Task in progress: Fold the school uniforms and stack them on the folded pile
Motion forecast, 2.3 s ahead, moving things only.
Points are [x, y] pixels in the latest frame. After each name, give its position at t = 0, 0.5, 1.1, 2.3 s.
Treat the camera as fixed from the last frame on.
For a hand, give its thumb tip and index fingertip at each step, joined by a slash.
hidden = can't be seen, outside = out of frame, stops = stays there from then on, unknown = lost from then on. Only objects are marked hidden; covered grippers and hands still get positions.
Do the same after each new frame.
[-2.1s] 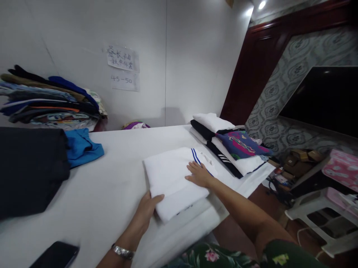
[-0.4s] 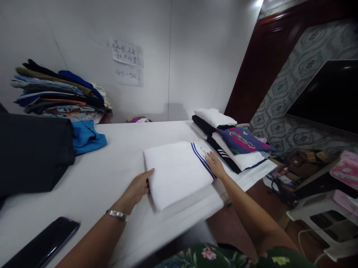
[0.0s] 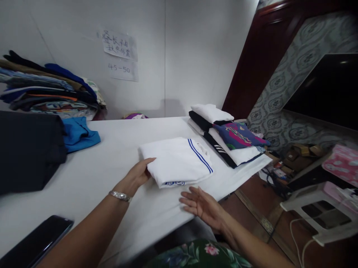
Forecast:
white uniform top with blue stripes: [176, 160] [174, 167] [173, 169] [193, 146]
left hand: [156, 160]/[157, 157] [159, 176]/[159, 171] [158, 179]/[157, 172] unknown
right hand: [196, 190]/[188, 192] [198, 164]/[189, 164] [194, 165]/[186, 166] [207, 138]/[202, 143]

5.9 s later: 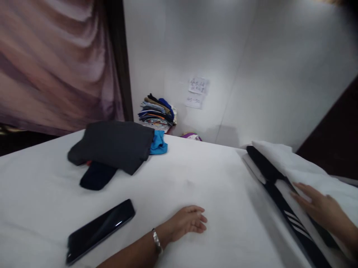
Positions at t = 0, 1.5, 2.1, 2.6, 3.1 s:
dark gray uniform jacket: [115, 145] hidden [126, 139] [112, 140] hidden
right hand: [291, 192]/[288, 186] [207, 220]/[201, 212] [206, 218]/[201, 212] [211, 214]/[204, 211] [212, 214]/[206, 211]

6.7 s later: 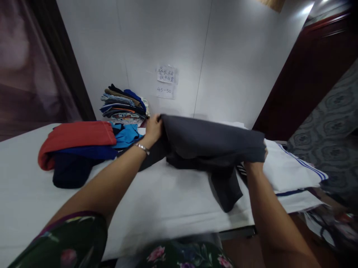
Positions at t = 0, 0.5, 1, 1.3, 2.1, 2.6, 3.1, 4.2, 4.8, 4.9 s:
dark gray uniform jacket: [210, 145] [193, 144] [180, 143] [174, 171] [173, 170] [170, 171] [173, 168] [172, 169] [158, 177] [159, 176]

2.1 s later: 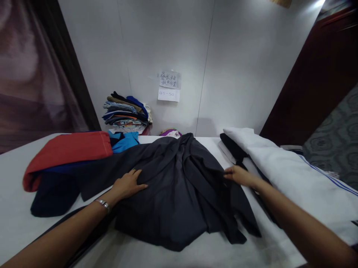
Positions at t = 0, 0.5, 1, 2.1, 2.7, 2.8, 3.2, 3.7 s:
dark gray uniform jacket: [173, 190] [171, 189] [173, 190] [172, 190] [156, 199] [157, 200] [156, 195] [155, 191]
left hand: [146, 184]/[142, 171] [143, 184]/[138, 172] [164, 162]/[166, 168] [142, 178]/[139, 166] [131, 168]/[127, 163] [142, 184]/[140, 180] outside/[189, 229] [186, 245]/[192, 232]
right hand: [224, 176]/[227, 176] [218, 157]/[217, 156] [211, 183]/[208, 182] [221, 190]/[220, 187] [199, 222]/[199, 224] [210, 194]/[208, 193] [228, 175]/[224, 173] [227, 175]/[223, 169]

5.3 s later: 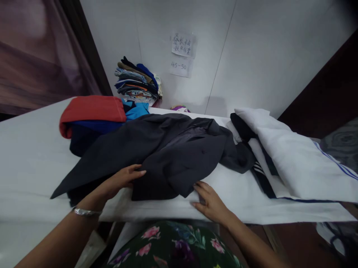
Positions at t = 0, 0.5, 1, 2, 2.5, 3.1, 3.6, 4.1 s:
dark gray uniform jacket: [165, 155] [160, 159] [157, 156] [160, 155] [161, 149] [160, 154] stops
left hand: [147, 169]/[148, 164] [136, 163]/[138, 158] [163, 171]/[164, 165] [158, 156]/[160, 150] [177, 186]/[179, 175] [180, 203]/[184, 192] [156, 157]/[152, 150] [149, 160]/[150, 155]
right hand: [193, 202]/[191, 188] [162, 228]/[170, 233] [229, 143]/[227, 142] [208, 120]/[210, 118] [228, 136]/[229, 138] [234, 150]/[235, 150] [213, 132]/[211, 127] [215, 125]/[213, 124]

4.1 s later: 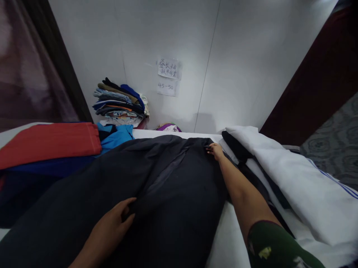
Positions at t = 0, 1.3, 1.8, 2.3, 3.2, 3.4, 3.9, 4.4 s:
dark gray uniform jacket: [148, 197] [148, 199] [147, 197] [152, 200] [154, 201] [154, 201] [156, 198] [158, 192]
left hand: [132, 212]/[135, 200] [133, 219]/[136, 211] [123, 230]/[129, 220] unknown
right hand: [210, 147]/[207, 146] [202, 146]/[201, 144] [225, 153]/[222, 152] [222, 154]/[219, 151] [206, 159]/[206, 152] [188, 184]/[185, 177] [187, 187]/[184, 179] [189, 179]/[185, 174]

